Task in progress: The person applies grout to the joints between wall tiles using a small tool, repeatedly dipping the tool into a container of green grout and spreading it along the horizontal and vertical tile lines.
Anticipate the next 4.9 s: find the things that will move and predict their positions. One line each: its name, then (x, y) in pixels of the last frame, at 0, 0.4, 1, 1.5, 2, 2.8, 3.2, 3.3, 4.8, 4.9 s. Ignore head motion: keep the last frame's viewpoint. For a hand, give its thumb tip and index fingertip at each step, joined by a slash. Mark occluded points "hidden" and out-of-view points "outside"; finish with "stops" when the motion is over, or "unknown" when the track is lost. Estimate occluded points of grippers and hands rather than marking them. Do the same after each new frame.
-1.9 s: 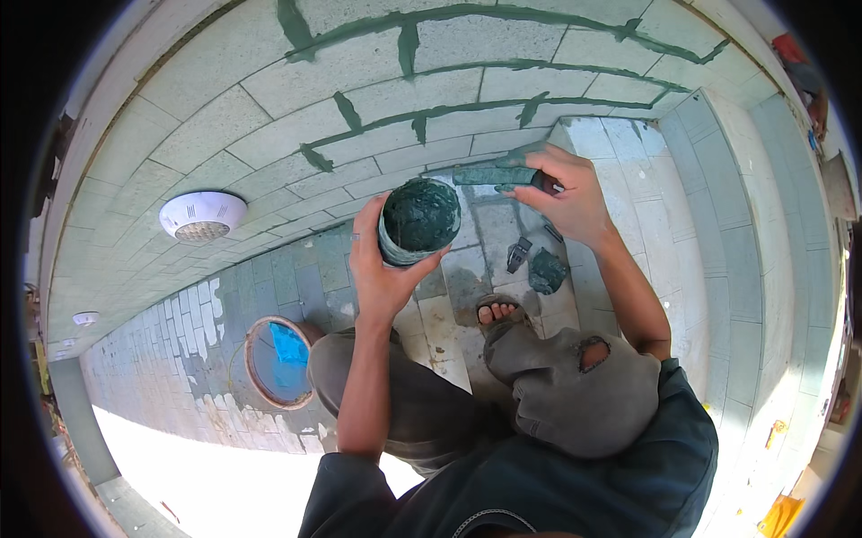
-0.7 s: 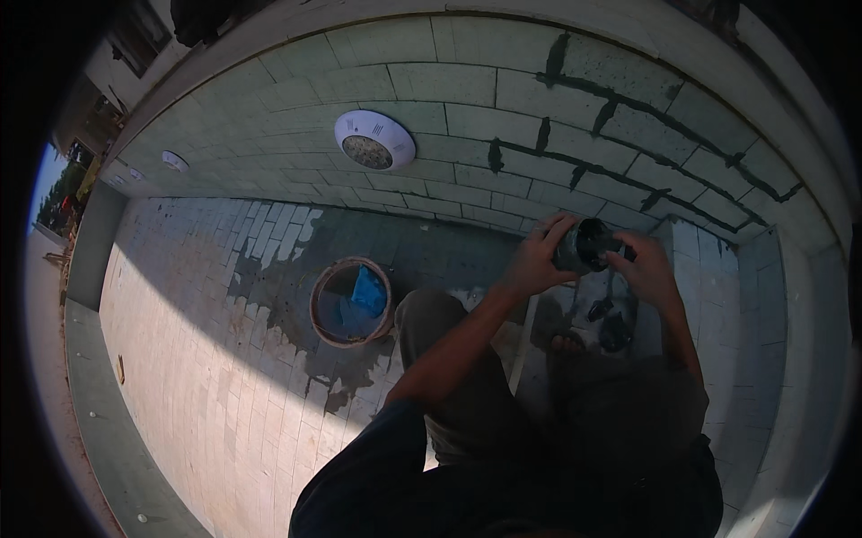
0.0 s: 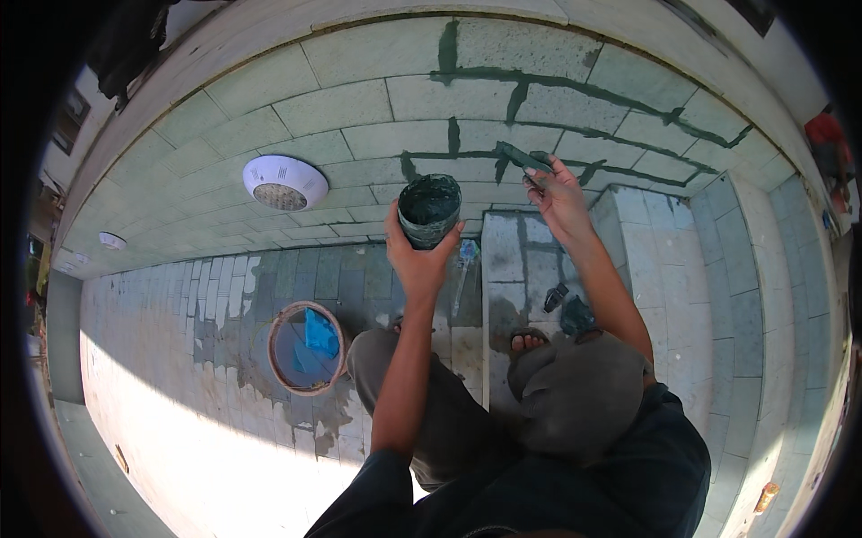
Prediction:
cup of green grout: (428, 211) (396, 206) (401, 206) (404, 205) (405, 205) (390, 211) (384, 210) (387, 210) (399, 205) (399, 206)
small putty knife: (525, 160) (492, 157) (486, 140) (507, 131) (586, 150) (460, 137) (561, 143) (557, 143) (457, 135) (445, 134)
left hand: (460, 225)/(401, 198) (431, 214)/(371, 198) (437, 217)/(374, 198) (440, 217)/(378, 198) (442, 217)/(380, 195) (427, 222)/(365, 202) (421, 220)/(358, 203) (423, 220)/(360, 202) (436, 216)/(375, 195) (434, 217)/(374, 196)
right hand: (532, 170)/(532, 160) (504, 162)/(503, 161) (488, 150)/(492, 142) (509, 138)/(516, 132) (580, 154)/(591, 154) (458, 142)/(473, 140) (547, 144)/(562, 149) (541, 142)/(557, 146) (454, 143)/(469, 135) (443, 142)/(458, 135)

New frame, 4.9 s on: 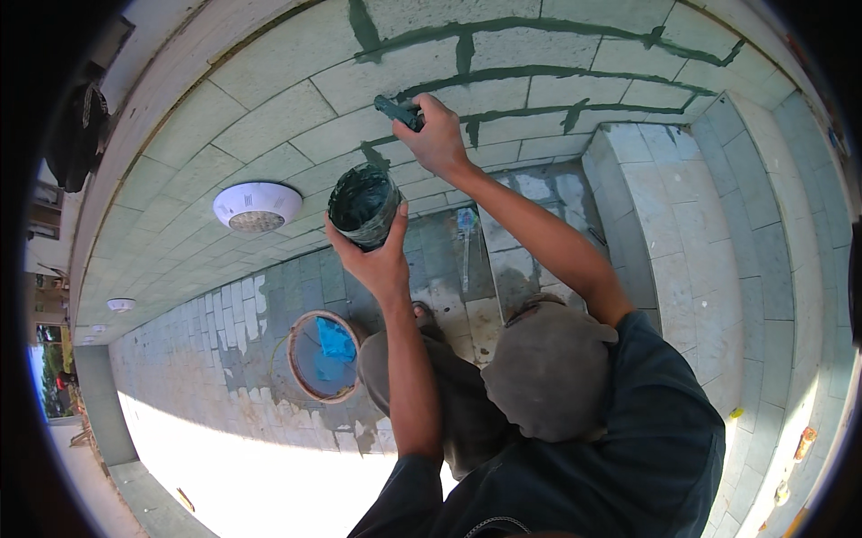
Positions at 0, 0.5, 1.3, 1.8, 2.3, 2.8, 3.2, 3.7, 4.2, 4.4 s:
cup of green grout: (365, 206) (357, 207) (350, 212) (370, 199) (401, 195) (485, 216) (499, 219) (497, 223) (496, 231) (489, 232)
small putty knife: (399, 113) (544, 87) (551, 85) (477, 108) (467, 134) (506, 201) (520, 194) (515, 204) (517, 214) (510, 220)
left hand: (404, 208)/(337, 202) (398, 209)/(329, 206) (392, 212)/(326, 209) (411, 203)/(345, 195) (437, 208)/(370, 184) (505, 245)/(459, 186) (514, 253)/(476, 188) (514, 256)/(477, 193) (513, 262)/(478, 198) (508, 264)/(471, 201)
right hand: (398, 122)/(414, 109) (532, 93)/(550, 94) (539, 90)/(554, 94) (475, 117)/(491, 109) (480, 148)/(482, 129) (518, 213)/(501, 194) (537, 206)/(519, 183) (532, 220)/(515, 201) (531, 229)/(519, 211) (520, 238)/(511, 218)

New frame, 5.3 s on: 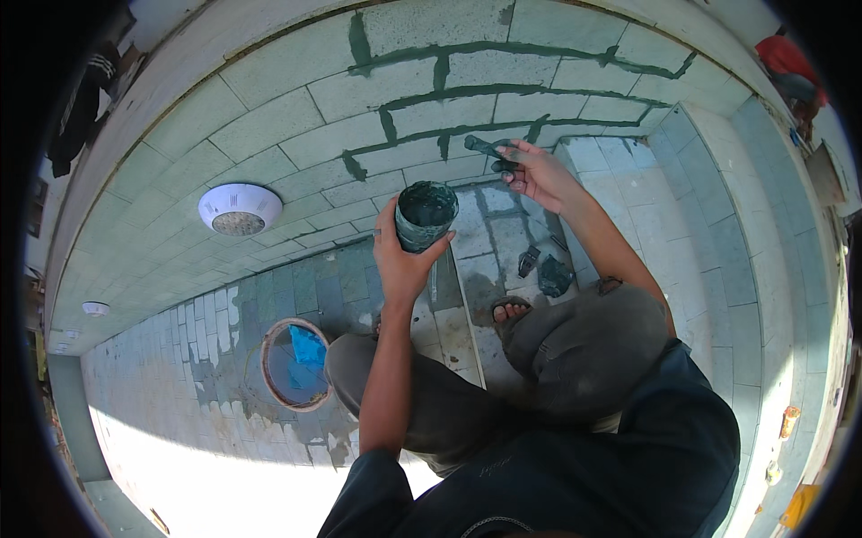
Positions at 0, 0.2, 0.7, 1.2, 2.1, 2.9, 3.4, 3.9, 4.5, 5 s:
cup of green grout: (426, 217) (419, 213) (411, 210) (413, 209) (412, 205) (404, 206) (400, 206) (401, 206) (400, 205) (425, 204)
small putty knife: (490, 152) (516, 140) (504, 112) (506, 119) (495, 148) (491, 149) (506, 104) (503, 113) (494, 155) (488, 174)
left hand: (447, 236)/(396, 198) (444, 232)/(393, 196) (438, 227)/(384, 197) (440, 223)/(385, 195) (441, 222)/(386, 192) (435, 222)/(379, 194) (432, 221)/(375, 194) (432, 221)/(375, 195) (429, 220)/(373, 194) (448, 225)/(398, 184)
right hand: (501, 151)/(496, 150) (519, 138)/(521, 137) (499, 124)/(510, 112) (500, 130)/(511, 117) (496, 156)/(502, 145) (494, 156)/(500, 146) (505, 117)/(512, 107) (503, 119)/(508, 111) (491, 160)/(494, 151) (496, 181)/(498, 166)

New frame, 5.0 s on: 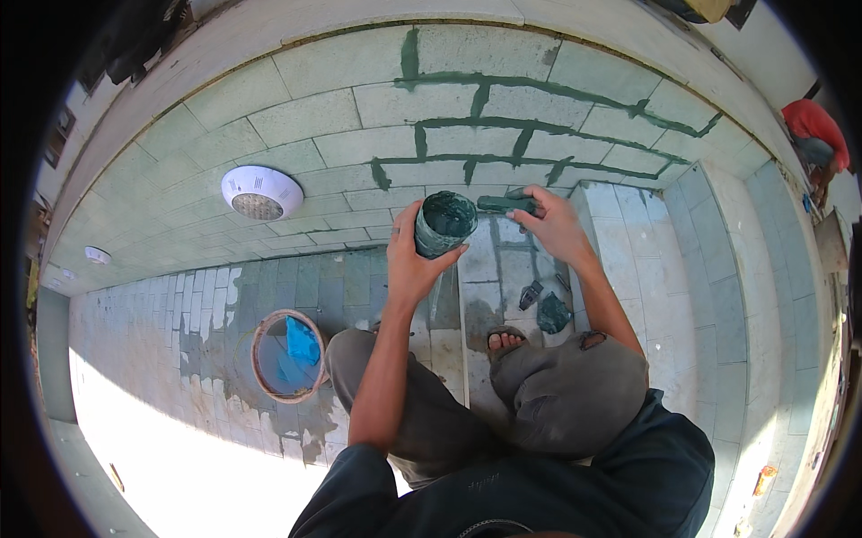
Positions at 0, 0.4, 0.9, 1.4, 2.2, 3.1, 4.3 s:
cup of green grout: (444, 223) (466, 237) (477, 255) (473, 246) (461, 240) (472, 232) (459, 233)
small putty knife: (508, 204) (494, 221) (496, 250) (505, 224) (600, 190) (623, 172) (624, 169)
left hand: (462, 246)/(422, 199) (477, 265)/(452, 212) (482, 284)/(473, 226) (479, 275)/(459, 219) (473, 267)/(445, 217) (485, 262)/(455, 208) (474, 260)/(441, 207)
right hand: (514, 212)/(518, 198) (510, 239)/(505, 219) (494, 267)/(490, 246) (517, 229)/(514, 225) (604, 201)/(606, 194) (615, 175)/(622, 170) (617, 174)/(626, 170)

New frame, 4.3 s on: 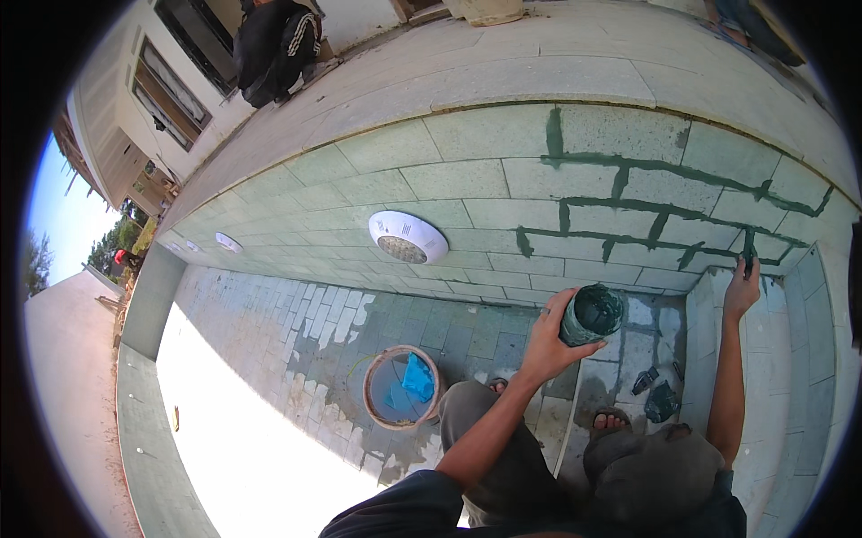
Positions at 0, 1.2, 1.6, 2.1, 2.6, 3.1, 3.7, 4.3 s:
small putty knife: (749, 252) (721, 266) (742, 249) (728, 262) (749, 239) (723, 263) (755, 230) (693, 278)
right hand: (743, 257)/(751, 252) (719, 277)/(722, 270) (745, 253)/(747, 243) (727, 275)/(730, 267) (748, 247)/(751, 238) (717, 277)/(721, 269) (751, 241)/(757, 234) (697, 291)/(699, 281)

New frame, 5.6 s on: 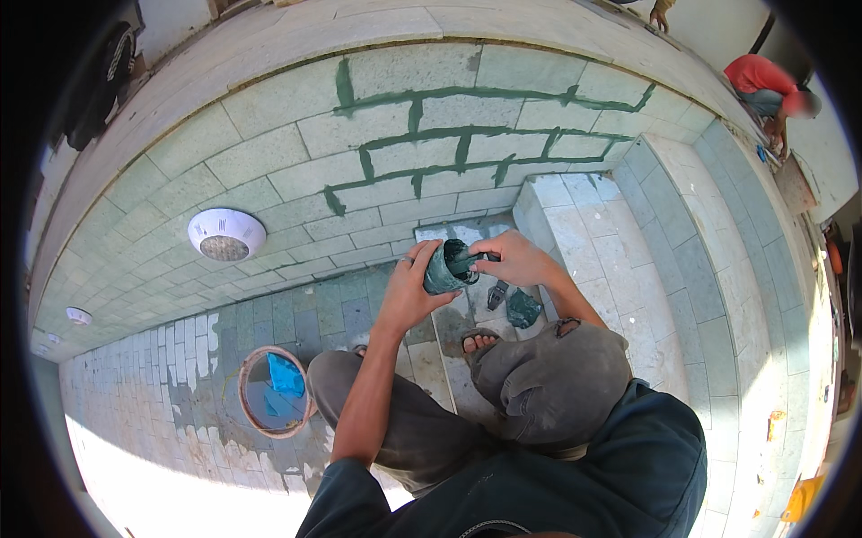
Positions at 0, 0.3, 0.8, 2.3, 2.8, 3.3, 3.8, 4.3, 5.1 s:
cup of green grout: (448, 266) (427, 250) (411, 246) (411, 245) (416, 239) (415, 241) (407, 247) (405, 250) hidden
small putty knife: (474, 258) (495, 212) (510, 172) (538, 124) (537, 127) (538, 135) (543, 130) (535, 115) (536, 96)
left hand: (456, 295)/(440, 243) (443, 275)/(410, 228) (431, 268)/(389, 227) (432, 267)/(387, 225) (437, 263)/(394, 220) (435, 264)/(391, 222) (429, 268)/(385, 226) (427, 273)/(384, 231) unknown
right hand: (477, 269)/(468, 256) (508, 217)/(499, 212) (514, 185)/(511, 171) (528, 130)/(540, 120) (541, 138)/(544, 134) (545, 148)/(545, 143) (536, 140)/(546, 132) (532, 129)/(540, 115) (543, 104)/(543, 100)

